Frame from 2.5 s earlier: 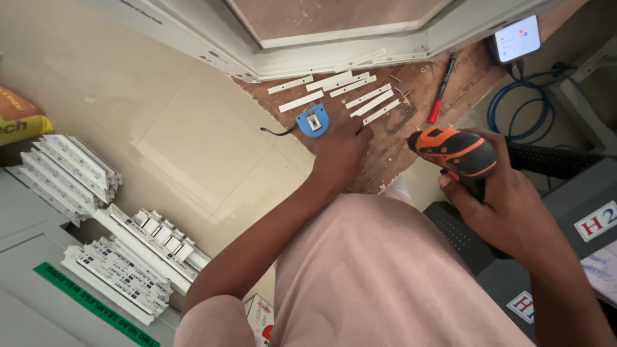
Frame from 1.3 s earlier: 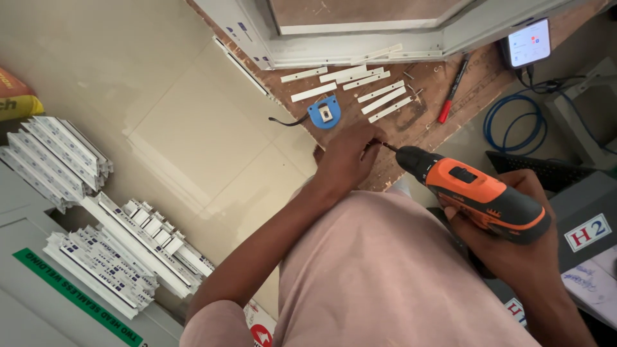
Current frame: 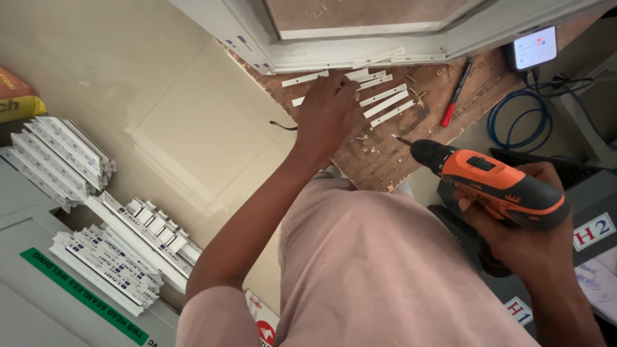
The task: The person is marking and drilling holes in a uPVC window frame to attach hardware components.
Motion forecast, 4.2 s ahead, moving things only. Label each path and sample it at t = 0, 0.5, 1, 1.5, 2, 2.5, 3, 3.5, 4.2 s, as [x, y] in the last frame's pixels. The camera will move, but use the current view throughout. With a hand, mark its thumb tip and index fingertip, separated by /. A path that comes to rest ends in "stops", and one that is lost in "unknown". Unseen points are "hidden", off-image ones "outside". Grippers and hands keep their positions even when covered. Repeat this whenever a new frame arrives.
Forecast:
orange and black cordless drill: [494, 187] [492, 185] [488, 184] [485, 182] [481, 178] [482, 178] [481, 177] [492, 155] [388, 61]
white plastic strip with holes: [351, 75] [351, 75] [340, 61] [340, 62] [339, 61] [339, 61] [339, 62] [340, 64] [328, 69]
small metal screw: [396, 138] [395, 136] [384, 136] [383, 137] [379, 135] [381, 134] [380, 134] [386, 112] [304, 74]
left hand: [355, 104]/[357, 89] [355, 103]/[354, 91] [316, 72]/[325, 58] [316, 77]/[325, 44] [313, 71]/[321, 41] [313, 74]/[325, 45] [314, 74]/[325, 47] [315, 78]/[325, 51] [316, 80]/[319, 51]
right hand: [462, 200]/[503, 178] [458, 199]/[500, 176] [456, 201]/[494, 177] [455, 199]/[494, 177] [450, 197]/[486, 171] [451, 196]/[486, 172] [450, 195]/[488, 170] [454, 176]/[499, 147] [378, 103]/[389, 57]

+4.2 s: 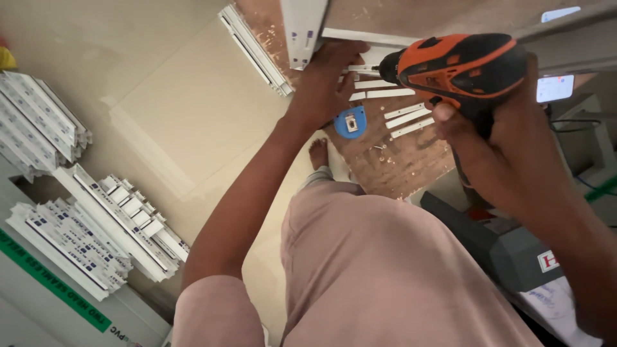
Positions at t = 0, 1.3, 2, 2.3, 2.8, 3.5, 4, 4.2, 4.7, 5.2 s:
orange and black cordless drill: [461, 72] [416, 46] [421, 48] [419, 51] [421, 55] [501, 169] [506, 170] [504, 169] stops
white plastic strip with holes: [364, 68] [356, 69] [357, 71] [356, 70] [359, 71] [378, 66] [383, 62] stops
white plastic strip with holes: [356, 96] [356, 96] [356, 96] [356, 96] [356, 96] [356, 96] [356, 96] [356, 96] [362, 92] [368, 88]
left hand: [350, 77]/[362, 48] [349, 77]/[359, 49] [350, 76]/[360, 51] [351, 76]/[361, 49] [351, 78]/[360, 51] [355, 72]/[371, 60] [388, 90]/[400, 70] [419, 135]/[435, 106] [360, 91]/[372, 72] [355, 98]/[358, 80]
right hand: [441, 111]/[460, 68] [410, 86]/[447, 6] [413, 89]/[453, 13] [415, 89]/[454, 9] [417, 96]/[453, 15] [488, 192]/[499, 166] [494, 192]/[525, 172] [494, 192]/[527, 174] [492, 190]/[528, 169] [491, 189]/[527, 167]

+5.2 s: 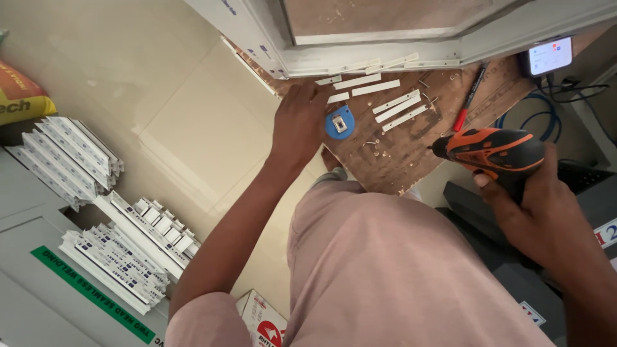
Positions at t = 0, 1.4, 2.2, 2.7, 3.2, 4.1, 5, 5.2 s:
orange and black cordless drill: [494, 154] [494, 153] [495, 155] [509, 168] [499, 173] [503, 154] [543, 127] [540, 133]
white plastic strip with holes: [335, 98] [403, 166] [404, 170] stops
white plastic strip with holes: [326, 81] [326, 81] [326, 81] [326, 81] [326, 81] [326, 81] [401, 154] [395, 155]
small metal screw: hidden hidden hidden hidden [391, 163] [375, 150] [415, 110] [409, 121]
left hand: [332, 107]/[331, 89] [385, 158]/[392, 141] [439, 103]/[442, 90] [393, 166]/[398, 153] [389, 170]/[393, 161] [356, 146]/[364, 128] [384, 180]/[389, 170] [383, 182]/[388, 172]
right hand: [483, 181]/[520, 152] [484, 178]/[512, 142] [485, 182]/[524, 152] [486, 193]/[503, 163] [483, 201]/[481, 177] [473, 185]/[471, 146] [522, 153]/[522, 134] [519, 161]/[516, 146]

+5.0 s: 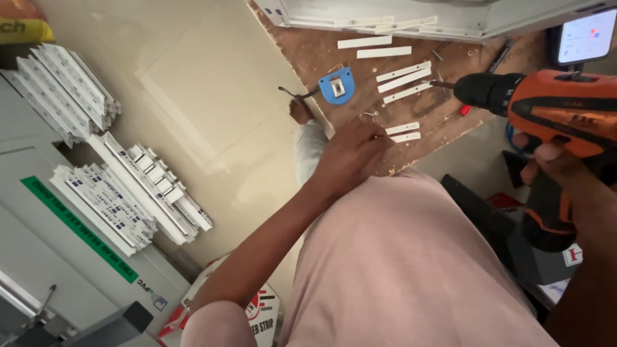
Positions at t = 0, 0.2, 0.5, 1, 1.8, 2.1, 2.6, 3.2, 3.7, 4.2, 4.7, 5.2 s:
orange and black cordless drill: [559, 118] [554, 124] [547, 129] [545, 128] [539, 130] [545, 126] [530, 127] [512, 120] [505, 116] [485, 80] [418, 2] outside
white plastic strip with holes: [403, 138] [403, 138] [401, 140] [399, 135] [395, 134] [397, 143] [381, 138] stops
white plastic strip with holes: [400, 128] [395, 130] [395, 131] [396, 128] [393, 128] [393, 126] [308, 26] [306, 28] [313, 28] [309, 32] hidden hidden
small metal screw: [424, 82] [416, 93] [410, 98] [410, 101] [405, 104] [406, 100] [381, 99] [370, 100] [368, 101] [354, 77] [307, 33] hidden
left hand: [379, 156]/[386, 145] [378, 159]/[385, 148] [377, 157]/[383, 144] [377, 154]/[382, 145] [379, 150]/[380, 143] [374, 153]/[382, 140] [295, 33]/[295, 3] [313, 47]/[301, 22] [304, 42]/[303, 17] [311, 47]/[302, 23] [301, 47]/[306, 22] [297, 46]/[290, 2]
right hand: [529, 143]/[534, 123] [524, 151]/[525, 135] [517, 158]/[518, 130] [513, 157]/[518, 130] [508, 154]/[514, 128] [513, 154]/[518, 126] [505, 165]/[499, 150] [492, 158]/[496, 152] [477, 153]/[481, 137] [467, 124]/[470, 101] [406, 57]/[420, 43] [346, 50]/[345, 21]

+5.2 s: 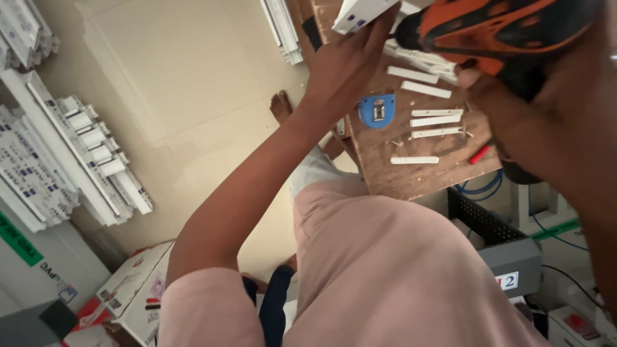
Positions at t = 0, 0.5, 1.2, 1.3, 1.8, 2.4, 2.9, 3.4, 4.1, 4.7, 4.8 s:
orange and black cordless drill: [501, 31] [484, 29] [459, 20] [462, 21] [472, 23] [483, 31] [474, 33] [480, 28] [458, 37] [450, 43] [458, 31]
white plastic strip with holes: hidden hidden hidden hidden [372, 49] [381, 55] stops
left hand: [366, 46]/[390, 2] [360, 56]/[380, 7] [356, 55]/[375, 3] [358, 58]/[375, 10] [363, 47]/[364, 50] [367, 40]/[370, 56] [368, 40]/[368, 56] [367, 41]/[367, 56] [369, 41]/[370, 55] stops
right hand: [470, 82]/[473, 53] [455, 80]/[497, 17] [445, 70]/[493, 7] [442, 69]/[495, 3] [451, 71]/[466, 62] [466, 75]/[479, 72] [449, 74]/[460, 77] [465, 74]/[483, 89] [439, 77]/[439, 65] [435, 78]/[424, 50] [446, 70]/[445, 40]

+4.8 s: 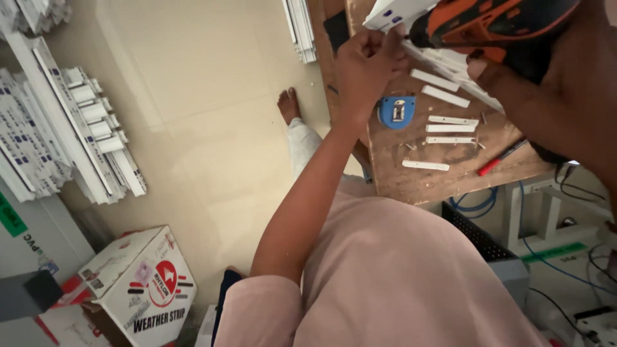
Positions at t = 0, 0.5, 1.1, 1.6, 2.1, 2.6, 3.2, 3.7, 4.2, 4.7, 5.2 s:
orange and black cordless drill: [496, 27] [536, 155] [544, 188] [542, 192] [536, 187] [530, 184] [541, 185] [572, 67] [564, 47] [548, 41] [589, 110]
white plastic strip with holes: hidden [447, 58] [447, 58] [447, 58] [447, 58] [449, 50] [452, 57] [438, 53] [433, 53] [433, 51] [445, 50]
white plastic strip with holes: [412, 47] [418, 33] [422, 42] [424, 41] [421, 28] stops
left hand: [402, 31]/[398, 48] [400, 52]/[390, 49] [416, 43]/[410, 27] [414, 47]/[407, 26] [417, 33]/[403, 30] [446, 57]/[428, 47] [429, 58]/[448, 37] [437, 57]/[440, 42] [434, 59]/[441, 40] [432, 57]/[439, 40] [439, 55]/[430, 46]
right hand: [478, 65]/[482, 34] [546, 188]/[549, 172] [519, 210]/[524, 185] [515, 212]/[515, 194] [514, 212]/[524, 189] [512, 210]/[546, 194] [519, 207]/[537, 186] [534, 99]/[567, 64] [522, 87]/[580, 35] [526, 86]/[595, 6] [555, 144]/[563, 124]

